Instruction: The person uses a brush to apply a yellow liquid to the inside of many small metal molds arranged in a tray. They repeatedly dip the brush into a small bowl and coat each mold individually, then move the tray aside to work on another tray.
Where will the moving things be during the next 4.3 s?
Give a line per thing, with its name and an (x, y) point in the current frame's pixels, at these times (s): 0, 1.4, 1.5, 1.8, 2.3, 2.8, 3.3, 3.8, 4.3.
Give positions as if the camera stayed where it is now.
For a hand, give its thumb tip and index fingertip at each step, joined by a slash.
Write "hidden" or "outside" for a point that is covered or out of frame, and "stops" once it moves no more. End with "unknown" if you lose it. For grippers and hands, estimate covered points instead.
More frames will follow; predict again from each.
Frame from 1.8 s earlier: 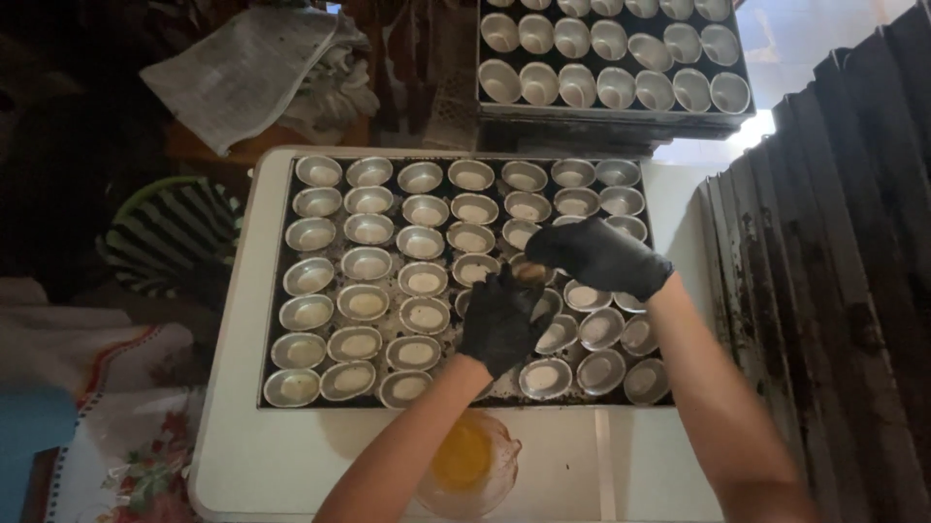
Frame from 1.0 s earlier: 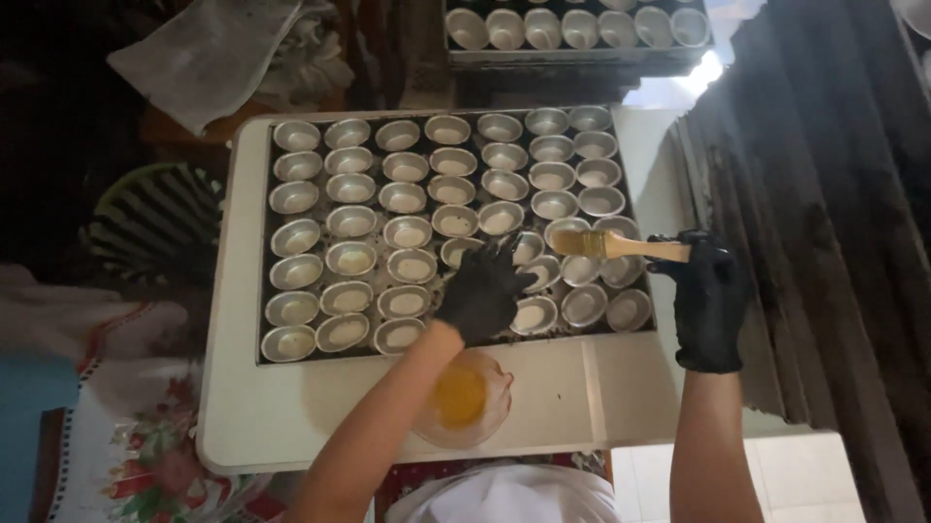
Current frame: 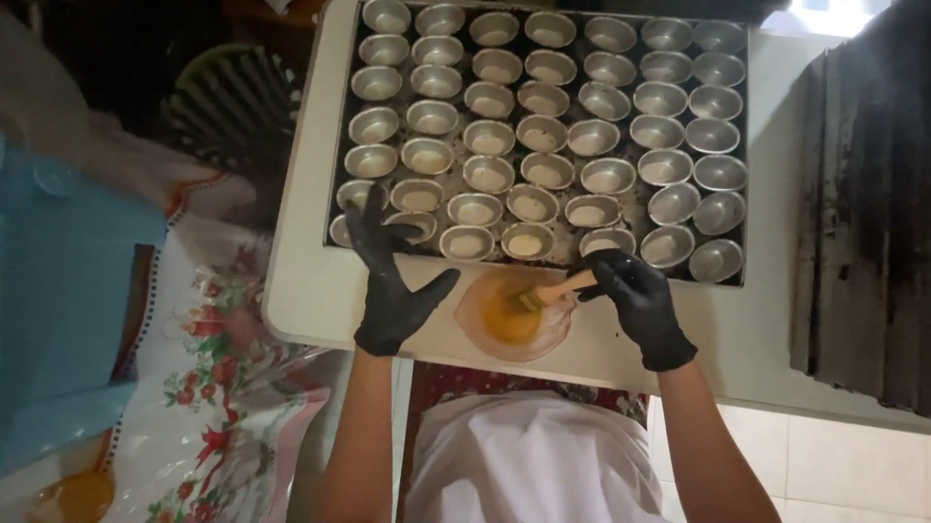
wooden-handled pastry brush: (556, 291) (621, 254) (650, 223) (707, 134) (648, 162) (638, 155) (637, 187) (624, 200) (624, 200)
left hand: (461, 265)/(362, 192) (458, 228)/(461, 215) (489, 223)/(500, 213) (636, 214)/(645, 179) (636, 219)/(626, 200) (631, 218)/(627, 191) (630, 258)/(625, 219) (625, 261)/(620, 221) (626, 258)/(622, 226)
right hand: (590, 266)/(591, 276) (680, 232)/(676, 228) (692, 223)/(711, 205) (785, 102)/(782, 89) (658, 142)/(648, 125) (654, 138)/(644, 125) (658, 172)/(646, 153) (643, 180)/(621, 166) (645, 185)/(626, 160)

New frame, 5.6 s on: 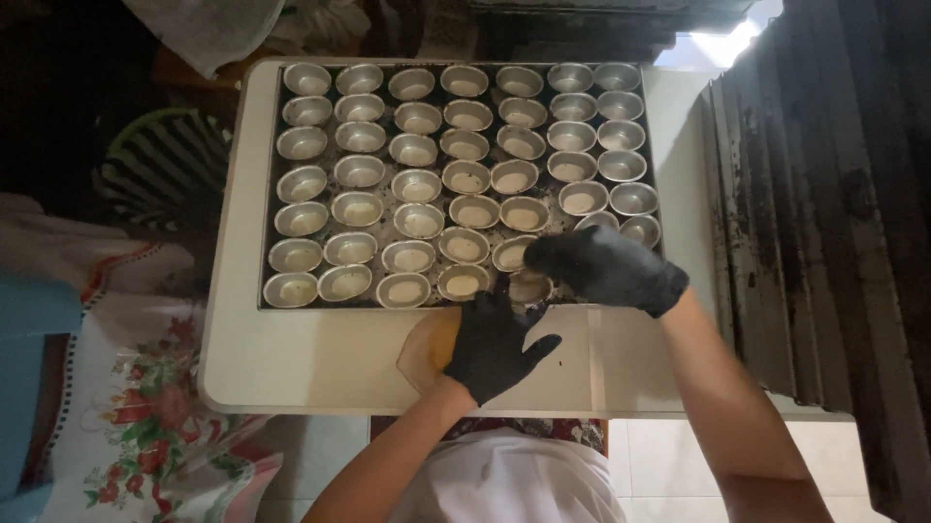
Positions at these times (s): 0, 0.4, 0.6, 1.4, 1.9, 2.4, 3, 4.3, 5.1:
wooden-handled pastry brush: (532, 276) (620, 259) (610, 274) (603, 271) (595, 277) (614, 225) (606, 231) (609, 190) (603, 192)
small oval metal mold: (594, 271) (594, 271) (586, 282) (583, 283) (577, 283) stops
left hand: (563, 337)/(552, 302) (565, 327)/(555, 293) (607, 328)/(602, 285) (620, 335)/(618, 285) (616, 341)/(612, 295) (633, 292)/(623, 257) (614, 293)/(598, 263) (597, 251)/(596, 221) (608, 244)/(600, 226)
right hand: (536, 275)/(527, 262) (664, 249)/(638, 235) (649, 255)/(629, 240) (624, 266)/(613, 257) (604, 275)/(597, 255) (630, 216)/(618, 195) (620, 216)/(617, 206) (627, 177)/(616, 160) (613, 180)/(601, 164)

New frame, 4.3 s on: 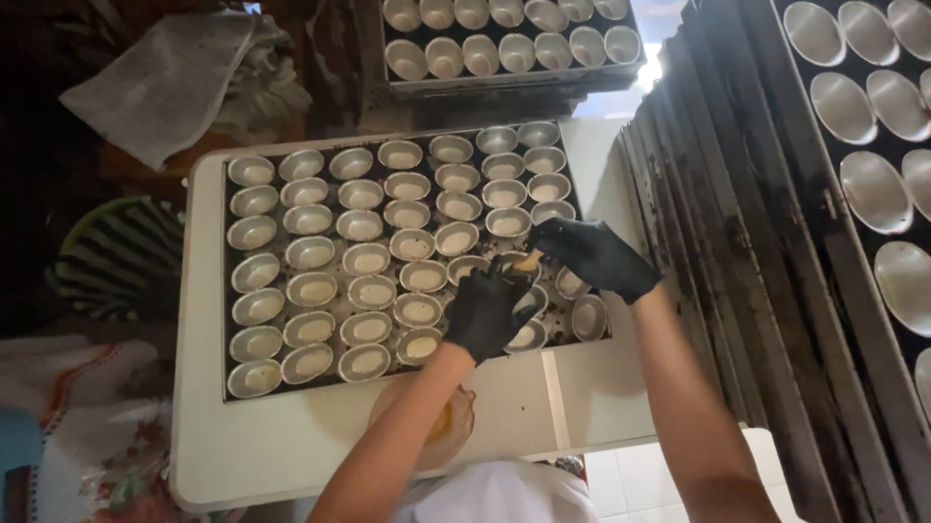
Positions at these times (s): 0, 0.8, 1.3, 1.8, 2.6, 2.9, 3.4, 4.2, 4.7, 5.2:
wooden-handled pastry brush: (529, 261) (526, 263) (507, 202) (510, 212) (514, 216) (508, 212) (458, 359) (448, 417) (455, 420) (499, 352)
left hand: (534, 308)/(530, 281) (541, 302)/(533, 285) (532, 263)/(522, 236) (527, 262)/(524, 226) (530, 263)/(519, 236) (515, 269)/(510, 245) (361, 352)/(306, 308) (317, 399)/(264, 379) (300, 402)/(231, 383) (330, 356)/(304, 326)
right hand: (543, 248)/(531, 235) (532, 251)/(520, 238) (521, 188)/(513, 168) (520, 203)/(511, 182) (506, 209)/(496, 192) (524, 196)/(511, 184) (485, 334)/(481, 325) (494, 405)/(494, 393) (494, 403)/(494, 395) (528, 325)/(526, 324)

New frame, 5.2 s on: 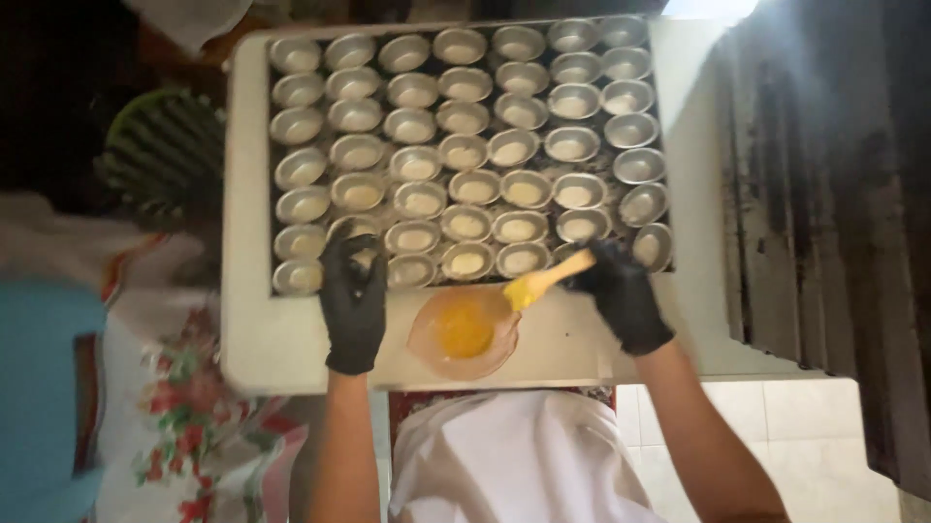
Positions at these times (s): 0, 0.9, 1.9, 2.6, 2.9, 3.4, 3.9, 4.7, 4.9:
wooden-handled pastry brush: (553, 275) (589, 71) (593, 23) (596, 10) outside outside outside outside outside
left hand: (380, 259)/(355, 224) (599, 131)/(598, 97) (593, 96)/(589, 84) (597, 81)/(591, 80) (595, 51)/(595, 34) (598, 51)/(595, 35) (635, 54)/(631, 39) (637, 42)/(617, 9) (632, 43)/(620, 17)
right hand: (589, 248)/(586, 247) (607, 43)/(592, 19) outside outside outside outside outside outside outside

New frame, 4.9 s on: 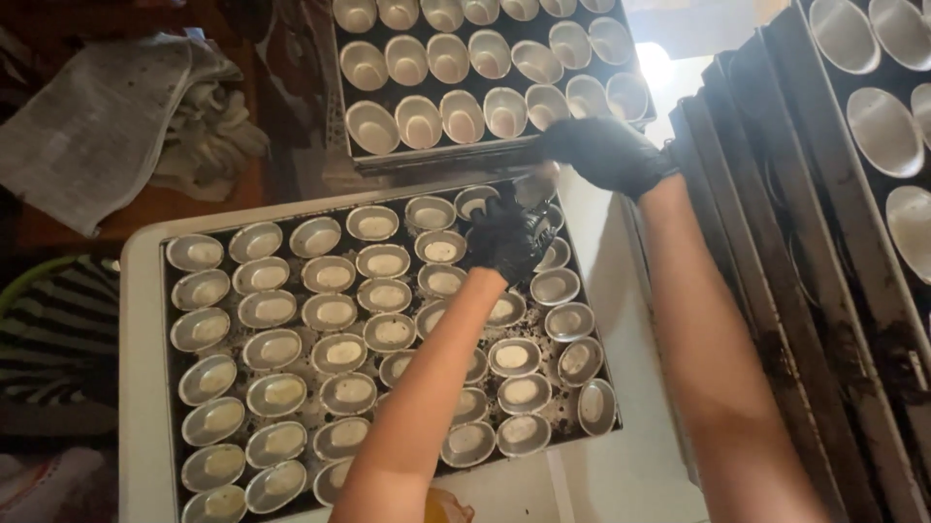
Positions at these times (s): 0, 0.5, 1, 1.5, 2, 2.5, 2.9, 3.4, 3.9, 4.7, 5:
wooden-handled pastry brush: (544, 174) (557, 199) (542, 219) (563, 209) (561, 258) (567, 258) (574, 292) (567, 300) (571, 299) (590, 351) (584, 349)
left hand: (541, 225)/(525, 200) (542, 270)/(546, 239) (557, 265)/(547, 242) (565, 292)/(563, 262) (571, 306)/(562, 275) (571, 309)/(565, 273) (574, 352)/(566, 315) (578, 351)/(575, 314) (579, 349)/(576, 312) (590, 395)/(585, 358) (596, 392)/(588, 359)
right hand: (563, 189)/(553, 179) (561, 188)/(548, 178) (589, 171)/(555, 173) (585, 202)/(579, 168) (572, 241)/(556, 218) (596, 233)/(577, 219) (597, 283)/(578, 253) (592, 286)/(575, 265) (591, 291)/(573, 270) (608, 349)/(601, 336) (598, 347)/(586, 331)

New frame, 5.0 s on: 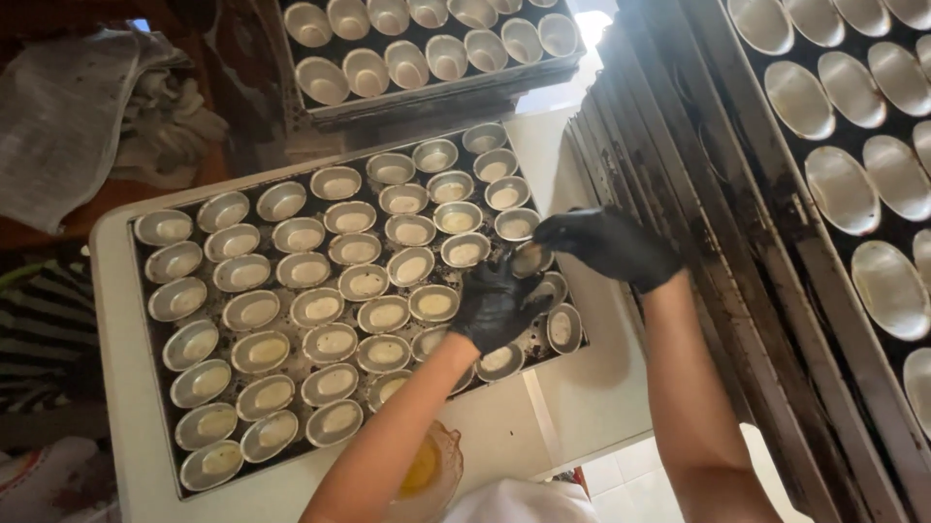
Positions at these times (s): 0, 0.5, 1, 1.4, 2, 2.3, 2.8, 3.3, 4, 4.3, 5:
wooden-handled pastry brush: (534, 253) (544, 251) (550, 287) (553, 305) (555, 293) (583, 319) (587, 339) (575, 336) (565, 346) (449, 448) (453, 452)
left hand: (553, 297)/(544, 272) (541, 308)/(538, 279) (550, 340)/(534, 306) (566, 343)/(558, 305) (562, 343)/(552, 310) (572, 373)/(562, 349) (582, 389)/(578, 351) (593, 396)/(581, 350) (561, 454)/(553, 434) (298, 440)/(303, 417) (169, 427)/(181, 458)
right hand: (546, 248)/(534, 236) (581, 246)/(565, 236) (567, 285)/(561, 272) (569, 298)/(564, 289) (564, 286)/(551, 277) (598, 324)/(594, 309) (601, 333)/(595, 315) (589, 341)/(574, 325) (619, 336)/(595, 337) (483, 421)/(473, 415) (560, 315)/(581, 300)

